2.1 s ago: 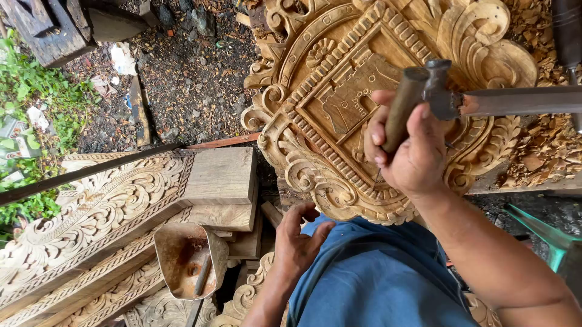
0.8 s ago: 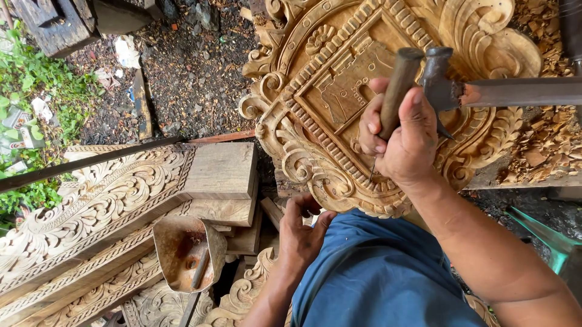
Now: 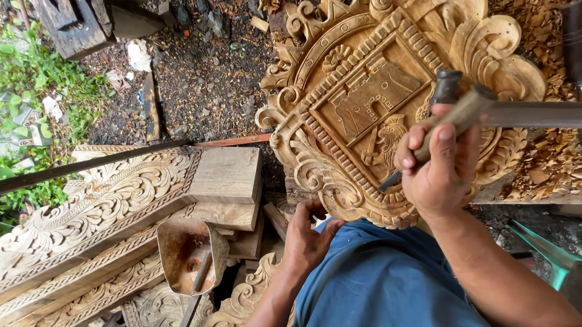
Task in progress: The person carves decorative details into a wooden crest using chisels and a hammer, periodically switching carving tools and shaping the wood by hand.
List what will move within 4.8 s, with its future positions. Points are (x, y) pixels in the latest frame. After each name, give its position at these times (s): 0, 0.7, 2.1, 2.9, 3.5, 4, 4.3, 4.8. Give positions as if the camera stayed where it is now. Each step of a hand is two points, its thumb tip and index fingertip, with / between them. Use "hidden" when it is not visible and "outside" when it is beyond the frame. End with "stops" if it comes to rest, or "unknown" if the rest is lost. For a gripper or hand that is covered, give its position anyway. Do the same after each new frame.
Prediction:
wooden-handled carving chisel: (435, 138) (452, 163) (388, 116) (415, 123) (424, 135) (364, 181) (441, 154) (441, 142)
right hand: (447, 132)/(437, 118) (470, 150)/(458, 140) (408, 104)/(377, 99) (443, 113)/(410, 100) (455, 133)/(426, 113) (363, 200)/(355, 171) (458, 175)/(430, 142) (455, 134)/(453, 117)

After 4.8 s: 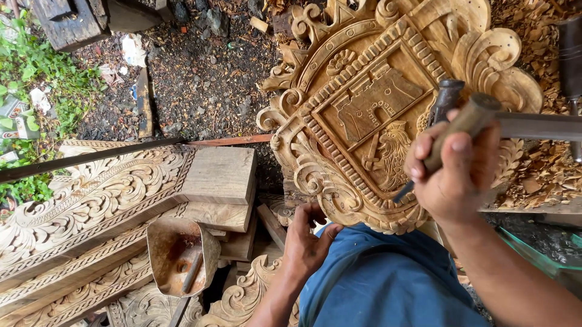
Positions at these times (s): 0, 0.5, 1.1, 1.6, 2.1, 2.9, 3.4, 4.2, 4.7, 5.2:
wooden-handled carving chisel: (442, 150) (393, 122) (390, 117) (396, 123) (459, 170) (474, 178) (428, 144) (379, 120) (421, 118) (421, 165)
left hand: (341, 227)/(319, 211) (342, 225)/(320, 209) (342, 227)/(320, 212) (344, 226)/(321, 212) (342, 227)/(321, 211) (339, 228)/(319, 215) (345, 229)/(324, 216) (344, 228)/(325, 212) (342, 230)/(323, 215) (364, 212)/(356, 201)
right hand: (457, 142)/(455, 125) (381, 122)/(385, 92) (417, 94)/(381, 86) (418, 116)/(385, 108) (499, 162)/(452, 169) (491, 175)/(459, 176) (430, 131)/(416, 143) (361, 128)/(376, 80) (421, 119)/(403, 92) (409, 190)/(398, 151)

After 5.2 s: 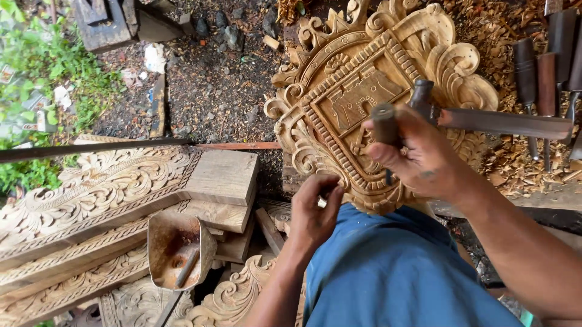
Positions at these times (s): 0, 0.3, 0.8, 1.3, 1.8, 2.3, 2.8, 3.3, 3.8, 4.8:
wooden-handled carving chisel: (386, 138) (390, 169) (456, 236) (445, 246) (441, 244) (439, 245) (435, 246) (430, 248) (432, 249) (383, 200)
left hand: (342, 187)/(336, 177) (381, 187)/(370, 156) (440, 239)/(458, 220) (438, 250)/(444, 223) (441, 248)/(444, 219) (440, 252)/(442, 224) (437, 254)/(438, 222) (432, 257)/(435, 226) (435, 252)/(435, 223) (378, 218)/(378, 196)
right hand: (374, 156)/(369, 128) (377, 190)/(366, 164) (477, 259)/(476, 232) (457, 272)/(456, 242) (460, 274)/(453, 243) (454, 276)/(446, 243) (454, 279)/(445, 246) (452, 293)/(442, 251) (458, 296)/(441, 252) (376, 205)/(359, 184)

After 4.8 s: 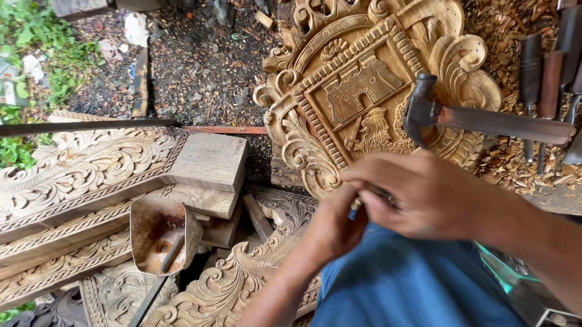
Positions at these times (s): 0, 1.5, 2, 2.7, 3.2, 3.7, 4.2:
wooden-handled carving chisel: (373, 193) (321, 219) (330, 215) (330, 224) (394, 226) (460, 227) (455, 226)
left hand: (366, 210)/(367, 188) (365, 232)/(357, 212) (369, 239)/(363, 217) (374, 244)/(369, 220) (386, 247)/(386, 221) (438, 228)/(457, 203) (460, 242)/(462, 201)
right hand: (365, 199)/(349, 178) (262, 299)/(267, 294) (293, 287)/(298, 282) (310, 297)/(314, 296) (289, 310)/(282, 300) (484, 252)/(467, 215) (468, 248)/(457, 212)

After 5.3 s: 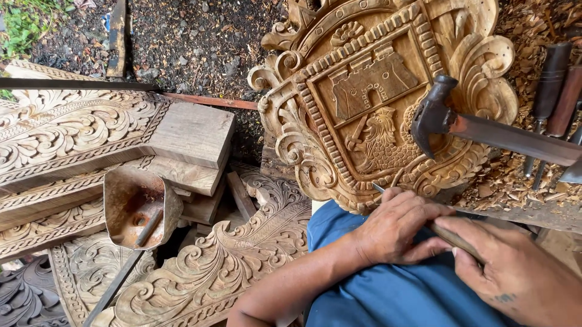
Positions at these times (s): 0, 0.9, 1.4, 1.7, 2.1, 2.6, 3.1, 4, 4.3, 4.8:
wooden-handled carving chisel: (438, 230) (329, 120) (306, 131) (306, 134) (292, 169) (305, 163) (307, 157) (402, 151) (439, 146) (322, 169)
left hand: (448, 248)/(445, 210) (330, 173)/(325, 164) (278, 169)/(272, 110) (298, 173)/(280, 118) (244, 199)/(266, 145) (267, 145)/(260, 115) (269, 141)/(259, 111) (273, 143)/(270, 115) (295, 146)/(278, 126) (355, 205)/(354, 179)
right hand: (456, 253)/(439, 221) (330, 134)/(304, 113) (315, 143)/(292, 118) (319, 152)/(296, 121) (308, 190)/(277, 164) (317, 184)/(290, 153) (320, 182)/(294, 148) (436, 139)/(384, 132) (464, 146)/(426, 127) (329, 184)/(299, 163)

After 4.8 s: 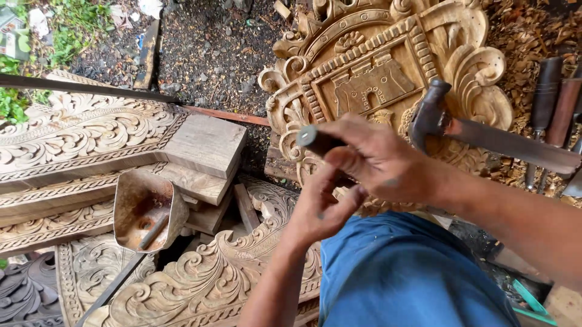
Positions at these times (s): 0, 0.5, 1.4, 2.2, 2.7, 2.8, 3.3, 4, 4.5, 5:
wooden-handled carving chisel: (327, 148) (288, 203) hidden hidden hidden hidden (453, 253) (445, 236) (441, 237) (436, 239)
left hand: (357, 195)/(357, 171) (349, 198)/(348, 192) (361, 194)/(355, 179) (348, 180)/(355, 174) (356, 189)/(361, 185) (356, 209)/(348, 198) (431, 245)/(455, 233) (441, 245)/(458, 211) (439, 253)/(453, 220) (434, 253)/(450, 222)
right hand: (333, 159)/(306, 144) (280, 228)/(249, 190) (183, 236)/(201, 235) (231, 203)/(249, 196) (245, 222)/(270, 213) (256, 214)/(276, 206) (473, 265)/(455, 243) (450, 253)/(445, 224) (457, 280)/(445, 240) (452, 284)/(442, 241)

